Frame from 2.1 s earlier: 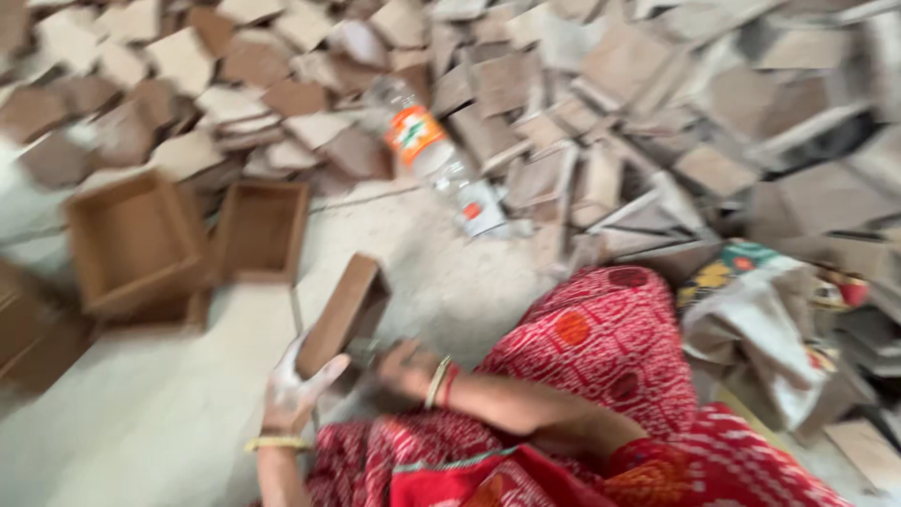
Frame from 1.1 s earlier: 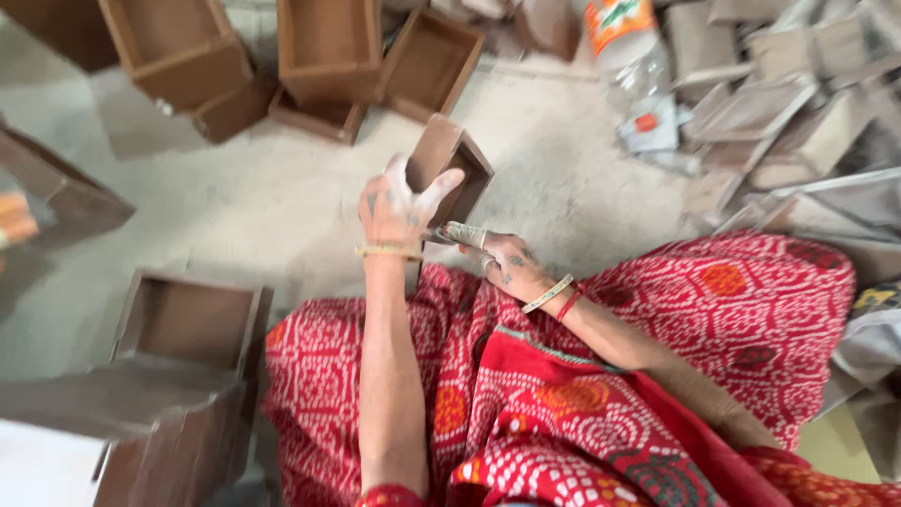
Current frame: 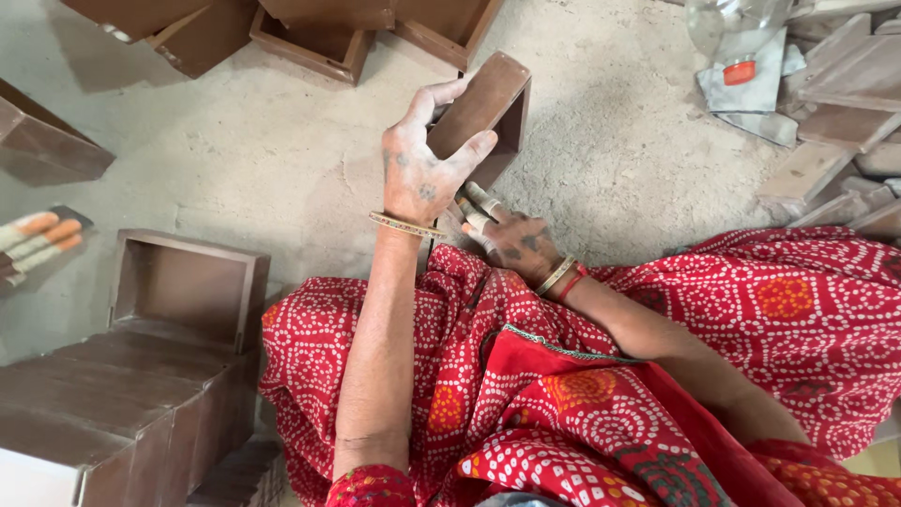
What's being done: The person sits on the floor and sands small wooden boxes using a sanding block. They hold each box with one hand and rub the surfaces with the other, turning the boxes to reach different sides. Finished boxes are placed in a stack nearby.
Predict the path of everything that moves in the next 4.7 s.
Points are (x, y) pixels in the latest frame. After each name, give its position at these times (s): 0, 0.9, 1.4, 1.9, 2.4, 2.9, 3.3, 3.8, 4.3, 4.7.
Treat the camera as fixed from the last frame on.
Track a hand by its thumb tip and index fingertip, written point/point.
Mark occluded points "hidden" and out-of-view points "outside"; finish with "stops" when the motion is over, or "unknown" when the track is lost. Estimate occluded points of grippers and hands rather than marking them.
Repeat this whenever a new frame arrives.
shallow brown wooden box: (483, 124) (486, 122) (501, 107) (504, 131) (497, 187) (453, 180) (452, 190) (462, 188) (519, 176) (499, 169)
pale blue-grey sanding block: (462, 201) (486, 188) (498, 189) (511, 190) (538, 176) (504, 174) (484, 170) (496, 163) (412, 158) (574, 136)
left hand: (492, 137)/(463, 83) (495, 136)/(468, 81) (509, 124)/(477, 74) (495, 185)/(452, 119) (457, 178)/(467, 145) (430, 168)/(447, 139) (445, 178)/(456, 151) (443, 171)/(459, 148) (455, 172)/(459, 144) (485, 151)/(480, 138)
right hand: (485, 244)/(464, 216) (500, 219)/(485, 205) (502, 217)/(480, 198) (528, 207)/(515, 192) (558, 210)/(554, 177) (486, 246)/(501, 161) (470, 252)/(485, 162) (487, 236)/(502, 157) (437, 241)/(435, 173) (526, 208)/(570, 128)

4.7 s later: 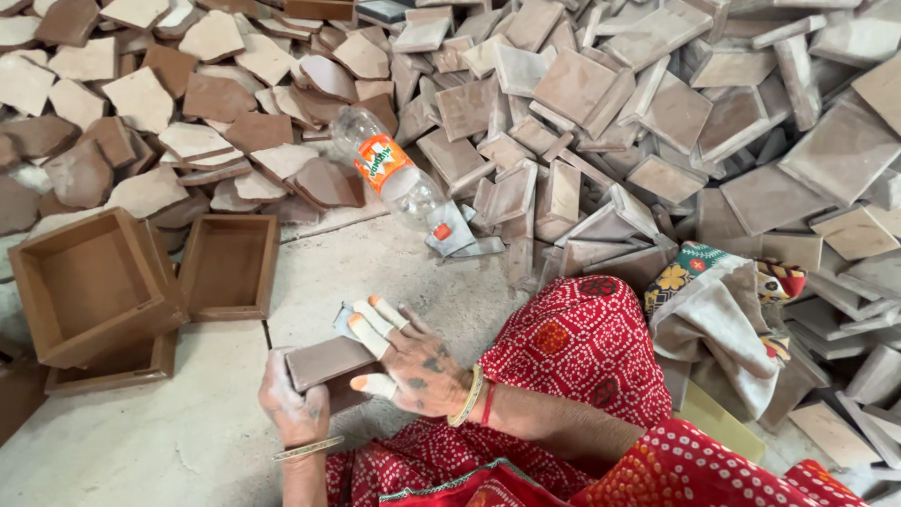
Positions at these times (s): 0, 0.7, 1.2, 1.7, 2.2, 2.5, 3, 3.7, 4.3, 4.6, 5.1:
shallow brown wooden box: (332, 370) (341, 364) (348, 350) (336, 369) (315, 390) (306, 397) (325, 382) (329, 382) (319, 393) (334, 382) (364, 345)
pale blue-grey sanding block: (352, 323) (393, 382) (396, 360) (388, 343) (379, 322) (327, 364) (345, 356) (308, 343) (354, 344) (386, 333) (392, 280)
left hand: (311, 365)/(306, 357) (292, 386)/(287, 366) (333, 361)/(318, 317) (279, 386)/(265, 363) (257, 400)/(254, 372) (270, 402)/(259, 376) (293, 388)/(267, 350) (323, 371)/(306, 351) (268, 402)/(257, 386) (266, 397)/(259, 388) (348, 385)/(302, 345)
right hand: (348, 389)/(346, 319) (387, 370)/(379, 357) (402, 375)/(394, 346) (390, 373)/(379, 334) (382, 342)/(376, 321) (340, 392)/(325, 362) (351, 397)/(339, 344) (331, 410)/(330, 345) (395, 384)/(366, 359) (393, 360)/(381, 320) (423, 331)/(406, 308)

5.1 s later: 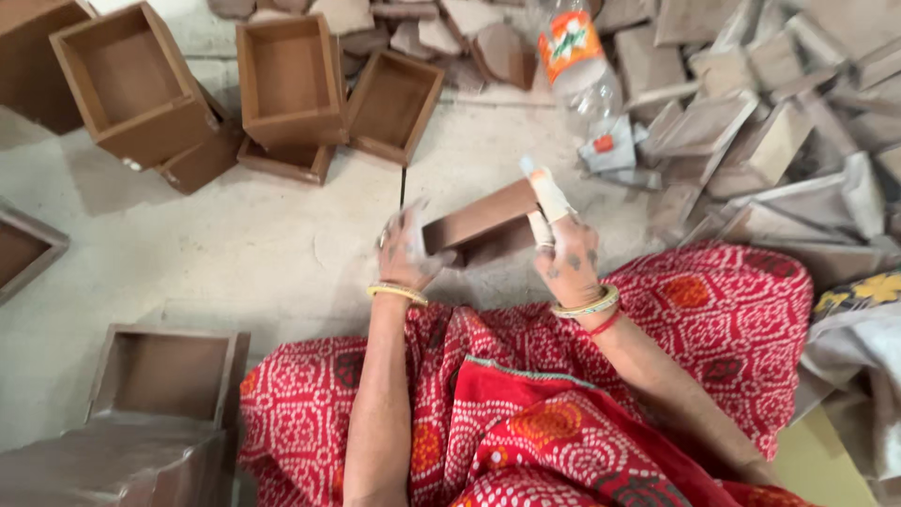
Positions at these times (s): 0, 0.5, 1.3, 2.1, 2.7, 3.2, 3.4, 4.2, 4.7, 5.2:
shallow brown wooden box: (481, 225) (452, 234) (454, 236) (453, 238) (436, 255) (446, 255) (452, 247) (461, 252) (461, 249) (454, 233)
pale blue-grey sanding block: (534, 175) (480, 206) (465, 211) (503, 241) (511, 264) (521, 262) (521, 258) (498, 194) (494, 181) (549, 262)
left hand: (453, 255)/(428, 203) (444, 234)/(435, 211) (449, 228)/(438, 206) (408, 230)/(399, 204) (400, 242)/(381, 230) (403, 224)/(386, 240) (407, 214)/(403, 227) (413, 224)/(401, 241) (413, 219)/(402, 238) (396, 211)/(388, 217)
right hand: (542, 236)/(536, 207) (504, 257)/(485, 216) (482, 254)/(473, 219) (529, 260)/(518, 236) (522, 264)/(525, 245) (513, 259)/(514, 252) (518, 257)/(519, 252) (497, 197)/(504, 203) (489, 179)/(501, 189) (549, 259)/(552, 261)

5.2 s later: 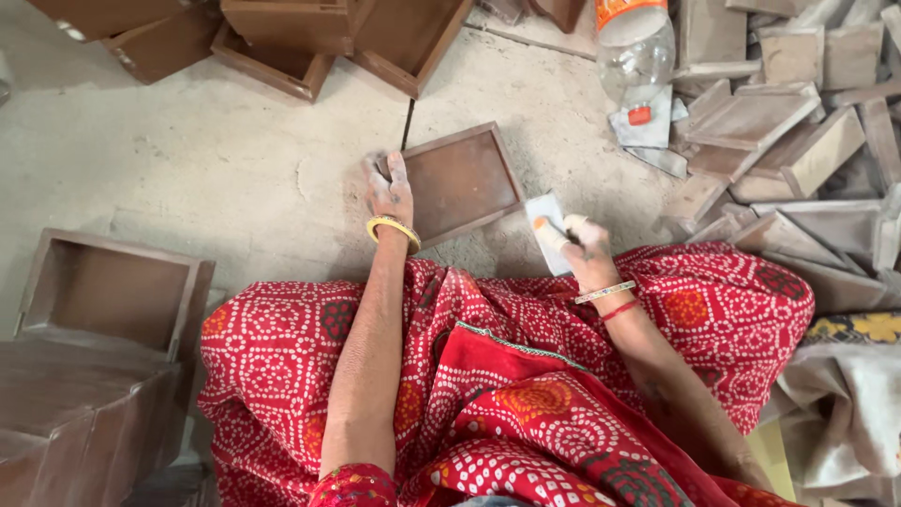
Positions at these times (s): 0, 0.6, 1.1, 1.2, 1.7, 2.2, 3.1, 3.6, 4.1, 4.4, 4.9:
shallow brown wooden box: (453, 184) (459, 196) (460, 196) (461, 199) (456, 184) (471, 179) (478, 202) (483, 201) (480, 190) (477, 187) (448, 203)
pale blue-grey sanding block: (549, 232) (503, 137) (505, 131) (510, 141) (533, 197) (538, 225) (530, 186) (526, 142) (540, 211) (550, 242) (510, 193)
left hand: (395, 148)/(383, 153) (411, 158)/(391, 170) (411, 161)/(392, 174) (413, 163)/(391, 176) (406, 151)/(394, 162) (443, 202)/(417, 209) (451, 217)/(429, 215) (457, 209)/(436, 210) (457, 196)/(442, 191) (456, 212)/(449, 196) (427, 206)/(413, 207)
right hand: (550, 230)/(552, 232) (503, 145)/(515, 150) (502, 126)/(509, 130) (499, 127)/(509, 134) (528, 198)/(533, 197) (534, 219)/(538, 226) (520, 178)/(529, 183) (517, 130)/(521, 128) (531, 208)/(531, 213) (543, 244)/(547, 246) (501, 192)/(513, 199)

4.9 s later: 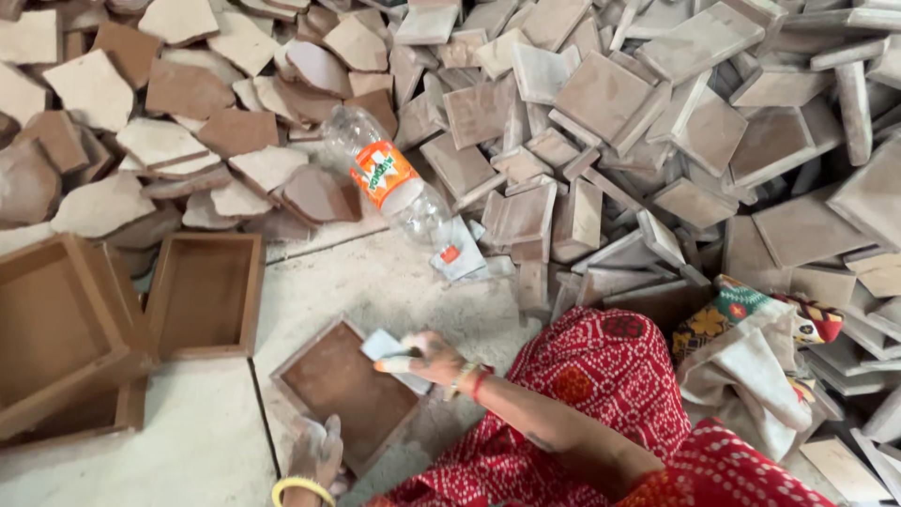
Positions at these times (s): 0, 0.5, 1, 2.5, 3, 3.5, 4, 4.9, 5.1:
shallow brown wooden box: (349, 392) (361, 387) (362, 359) (370, 392) (369, 394) (365, 386) (365, 380) (366, 363) (366, 354)
pale blue-grey sanding block: (394, 361) (346, 304) (456, 396) (418, 340) (395, 312) (446, 333) (419, 329) (437, 322) (459, 345)
left hand: (330, 410)/(318, 418) (348, 413)/(332, 422) (334, 379)/(298, 386) (307, 394)/(291, 385) (306, 396)/(292, 390) (296, 389)/(281, 388) (304, 394)/(289, 397) (305, 369)/(292, 369) (309, 359)/(291, 364)
right hand: (385, 368)/(401, 361) (339, 308)/(342, 297) (442, 406)/(455, 390) (417, 334)/(423, 329) (394, 311)/(397, 312) (445, 336)/(449, 339) (420, 325)/(423, 320) (430, 328)/(433, 316) (452, 349)/(454, 338)

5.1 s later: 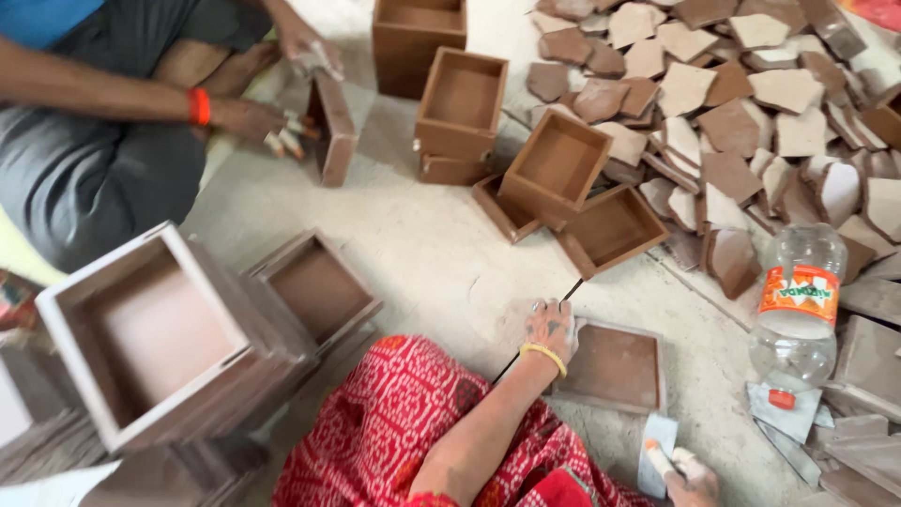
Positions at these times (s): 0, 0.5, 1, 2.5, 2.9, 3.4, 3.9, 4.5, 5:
shallow brown wooden box: (608, 366) (596, 380) (598, 390) (590, 372) (594, 377) (593, 381) (601, 385) (595, 377) (589, 370)
pale blue-grey sanding block: (656, 455) (653, 447) (636, 433) (631, 443) (636, 407) (645, 345) (652, 356) (647, 406) (623, 450)
left hand: (580, 322)/(566, 311) (566, 373)/(547, 351) (581, 357)/(563, 335) (572, 341)/(554, 317) (574, 344)/(556, 321) (573, 348)/(557, 320) (578, 356)/(562, 319) (582, 346)/(563, 315) (573, 340)/(552, 317)
right hand: (649, 449)/(658, 447) (654, 447)/(651, 452) (636, 425)/(640, 435) (629, 447)/(637, 455) (634, 414)/(637, 427) (639, 351)/(646, 366) (647, 350)/(653, 356) (640, 401)/(646, 410) (626, 458)/(633, 465)

